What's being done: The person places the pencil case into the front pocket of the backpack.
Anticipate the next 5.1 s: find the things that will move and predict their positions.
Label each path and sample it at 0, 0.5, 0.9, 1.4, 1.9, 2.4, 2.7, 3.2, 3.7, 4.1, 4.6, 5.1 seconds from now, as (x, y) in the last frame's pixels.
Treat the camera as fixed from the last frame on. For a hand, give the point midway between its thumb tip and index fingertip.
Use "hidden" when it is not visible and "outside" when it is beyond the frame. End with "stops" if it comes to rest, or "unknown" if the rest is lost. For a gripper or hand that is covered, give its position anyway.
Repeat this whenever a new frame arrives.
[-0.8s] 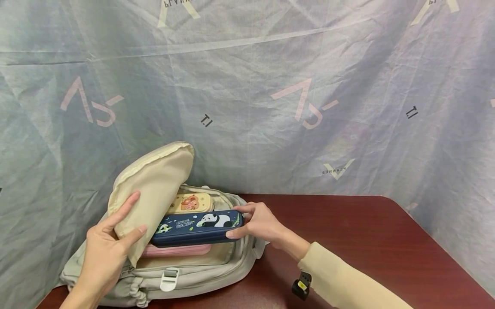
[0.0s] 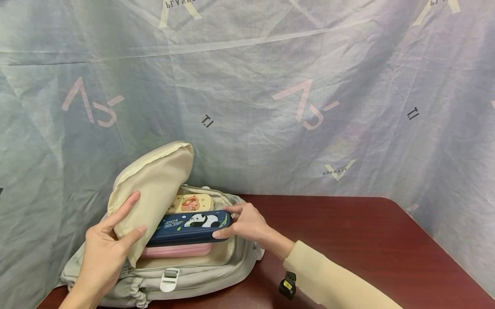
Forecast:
navy panda pencil case: (189, 227) (185, 227) (184, 228) (180, 228) (177, 229) stops
left hand: (143, 210) (145, 210) (144, 210) (145, 210) (147, 211) (148, 211) (148, 210) (148, 210) (149, 211) (150, 211) (154, 213) (170, 218)
right hand: (217, 222) (206, 224) (209, 225) (206, 225) (199, 225) (192, 227) (192, 225) (208, 216) (214, 207) (211, 208) (209, 208) (219, 207)

